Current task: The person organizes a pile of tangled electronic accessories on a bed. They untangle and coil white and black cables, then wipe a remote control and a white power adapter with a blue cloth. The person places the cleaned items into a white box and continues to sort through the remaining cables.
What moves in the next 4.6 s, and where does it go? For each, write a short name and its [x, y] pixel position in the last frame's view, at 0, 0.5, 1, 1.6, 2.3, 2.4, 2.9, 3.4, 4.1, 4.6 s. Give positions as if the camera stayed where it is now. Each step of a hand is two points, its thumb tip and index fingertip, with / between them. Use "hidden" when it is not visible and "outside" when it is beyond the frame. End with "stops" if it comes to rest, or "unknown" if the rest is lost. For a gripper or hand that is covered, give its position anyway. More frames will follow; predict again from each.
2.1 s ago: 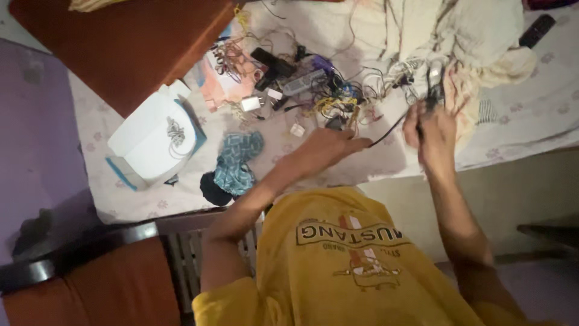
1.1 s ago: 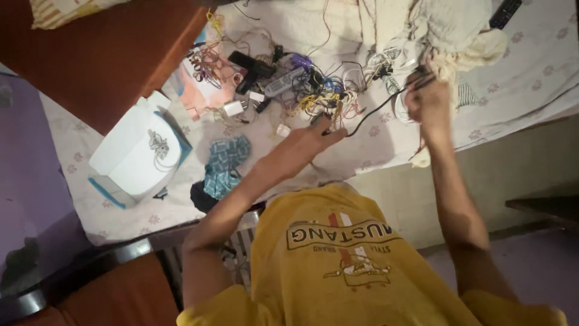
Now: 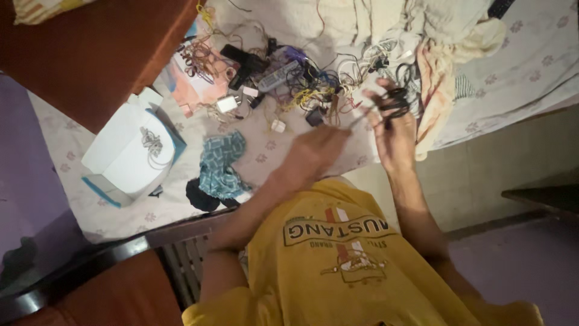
black cable: [394, 101] [377, 110] [364, 135] [284, 147] [215, 167] [209, 166] [143, 163] [148, 137] stops
small black adapter: [271, 43] [271, 43] [271, 43] [271, 43] hidden hidden hidden [283, 71] [253, 84] [260, 155]
blue patterned cloth: [222, 165] [222, 165] [222, 165] [222, 165] [222, 165] [222, 165] [222, 165] [222, 165] [222, 165] [236, 181]
left hand: [336, 146]/[344, 130] [360, 140]/[372, 123] [351, 133]/[351, 140] [286, 144]/[272, 126] [228, 172]/[214, 159] [221, 173]/[208, 160] [152, 172]/[134, 168] [221, 122]/[206, 112] [274, 109]/[264, 90] [242, 179]/[233, 167]
right hand: [390, 108]/[382, 105] [374, 118]/[364, 116] [363, 133]/[353, 139] [305, 152]/[294, 147] [239, 177]/[238, 181] [237, 185]/[235, 181] [236, 169]/[229, 159] [310, 87]/[307, 78] [283, 101]/[281, 92] [277, 158]/[273, 149]

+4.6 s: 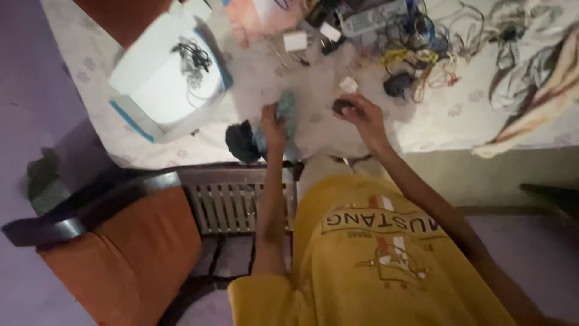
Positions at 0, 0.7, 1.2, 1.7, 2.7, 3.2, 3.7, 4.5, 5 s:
small black adapter: [341, 107] [371, 114] [382, 98] [393, 95] [249, 80] [162, 52] stops
blue patterned cloth: [282, 122] [364, 93] [357, 88] [368, 98] [253, 102] [236, 105] [284, 95] [456, 66] [504, 72]
black remote with colored buttons: outside outside outside outside outside outside outside [479, 65] [489, 90]
left hand: [285, 119]/[276, 101] [350, 67]/[347, 71] [364, 64]/[366, 56] [366, 85]/[368, 75] [254, 102]/[253, 92] [235, 117]/[221, 113] [291, 112]/[282, 94] [419, 66]/[429, 51] [448, 50]/[479, 12]
right hand: [345, 108]/[341, 96] [347, 111]/[346, 111] [366, 101]/[371, 88] [377, 98]/[383, 87] [267, 107]/[253, 96] [310, 32]/[312, 19] [347, 32]/[354, 12] [447, 78]/[424, 66] [461, 93]/[439, 73]

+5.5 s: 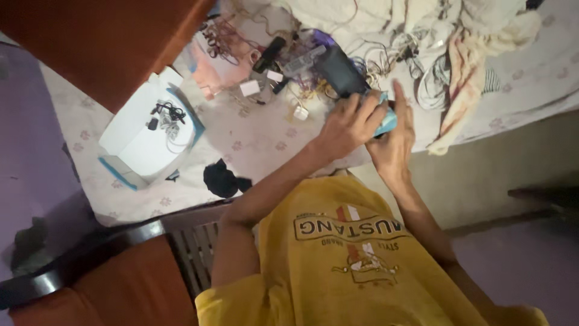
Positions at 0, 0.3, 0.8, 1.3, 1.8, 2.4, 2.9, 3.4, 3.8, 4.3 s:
blue patterned cloth: [384, 116] [383, 108] [371, 80] [345, 57] [366, 115] [330, 74] [363, 91] [346, 132] [285, 156] [203, 169]
black remote with colored buttons: [353, 87] [347, 85] [352, 94] [358, 85] [358, 72] [342, 98] [344, 73] [347, 69] [257, 110] [176, 161]
black remote with open battery compartment: [269, 54] [269, 54] [269, 54] [269, 54] [269, 54] [269, 54] [269, 54] [269, 54] [269, 54] [280, 59]
left hand: [358, 101]/[373, 88] [363, 105]/[377, 89] [357, 85]/[366, 61] [343, 91]/[351, 68] [354, 126]/[369, 103] [330, 83]/[329, 59] [360, 101]/[362, 84] [360, 135]/[344, 116] [290, 147]/[285, 140] [191, 159]/[193, 161]
right hand: [357, 127]/[396, 84] [363, 121]/[407, 78] [369, 124]/[411, 84] [353, 128]/[380, 86] [361, 115]/[378, 72] [362, 131]/[356, 104] [379, 110]/[361, 101] [369, 112]/[358, 96] [290, 133]/[286, 121] [286, 93]/[276, 73]

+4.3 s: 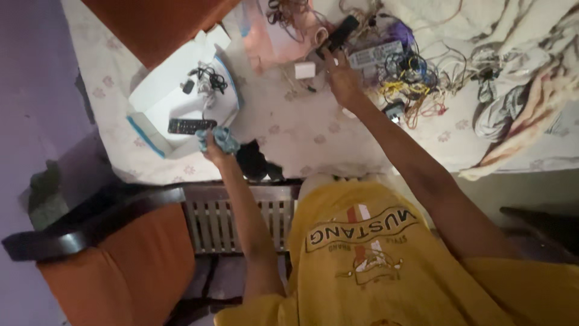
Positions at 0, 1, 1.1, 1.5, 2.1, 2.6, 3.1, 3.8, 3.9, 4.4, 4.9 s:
blue patterned cloth: [220, 140] [387, 90] [368, 49] [438, 126] [455, 108] [414, 134] [470, 79] [475, 99] [473, 146] [483, 71] [492, 150]
black remote with open battery compartment: [338, 36] [391, 92] [415, 116] [465, 126] [555, 198] [560, 155] [490, 173] [504, 179] [542, 161] [493, 171] [516, 135]
left hand: [208, 127]/[209, 129] [373, 73]/[380, 58] [364, 64]/[370, 43] [438, 108]/[454, 100] [460, 112]/[483, 98] [446, 121]/[433, 121] [477, 85]/[486, 66] [487, 94]/[484, 79] [498, 147]/[486, 130] [469, 87]/[487, 67] [490, 142]/[510, 125]
right hand: [330, 75]/[326, 51] [396, 121]/[399, 101] [405, 128]/[408, 106] [431, 135]/[437, 122] [473, 173]/[471, 169] [489, 150]/[536, 113] [457, 153]/[458, 120] [474, 148]/[465, 123] [492, 142]/[479, 116] [461, 163]/[424, 144] [475, 133]/[451, 114]

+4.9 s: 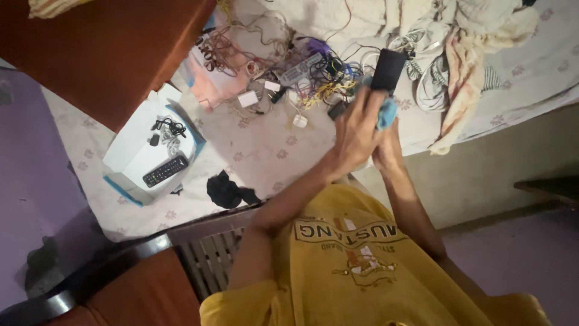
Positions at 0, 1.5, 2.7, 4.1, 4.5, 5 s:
blue patterned cloth: [385, 111] [214, 167] [309, 84] [307, 57] [342, 93] [334, 94]
black remote with open battery compartment: [384, 91] [155, 141] stops
light gray remote: [301, 70] [301, 70] [303, 106] [317, 92] [303, 85] [317, 96]
left hand: [384, 107]/[383, 86] [208, 157]/[191, 150] [299, 88]/[294, 63] [303, 67]/[303, 42] [330, 96]/[338, 75] [329, 106]/[323, 73]
right hand: [386, 107]/[369, 99] [318, 112]/[312, 113] [326, 116]/[306, 104] [345, 113]/[347, 92] [337, 106]/[343, 82] [348, 111]/[368, 75]

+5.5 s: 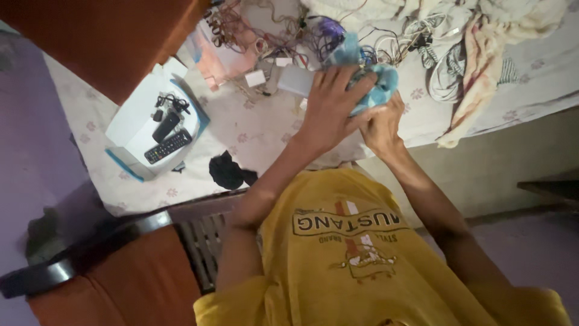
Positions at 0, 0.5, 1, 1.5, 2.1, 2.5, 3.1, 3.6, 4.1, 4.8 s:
blue patterned cloth: [371, 80] [351, 89] [342, 60] [338, 79] [338, 122] [315, 126] [226, 158] [255, 151] [290, 82] [327, 80]
light gray remote: [326, 88] [342, 63] [335, 64] [375, 47] [354, 50] [317, 70] [182, 139] [166, 133] stops
white power adapter: [284, 62] [284, 62] [284, 62] [284, 62] [284, 62] [284, 62] [284, 62] [279, 69] [255, 72] [327, 105]
left hand: [366, 105]/[367, 77] [344, 98]/[332, 81] [310, 43]/[302, 26] [337, 81]/[329, 68] [350, 112]/[344, 101] [322, 116]/[316, 107] [211, 156]/[214, 154] [250, 149]/[244, 145] [288, 76]/[278, 70] [337, 78]/[320, 65]
right hand: [355, 105]/[362, 89] [365, 90]/[370, 78] [373, 85]/[343, 102] [385, 91]/[375, 72] [370, 89]/[372, 68] [335, 102]/[340, 85] [295, 103]/[296, 96] [306, 86]/[302, 71] [301, 108]/[298, 94] [330, 108]/[332, 98]

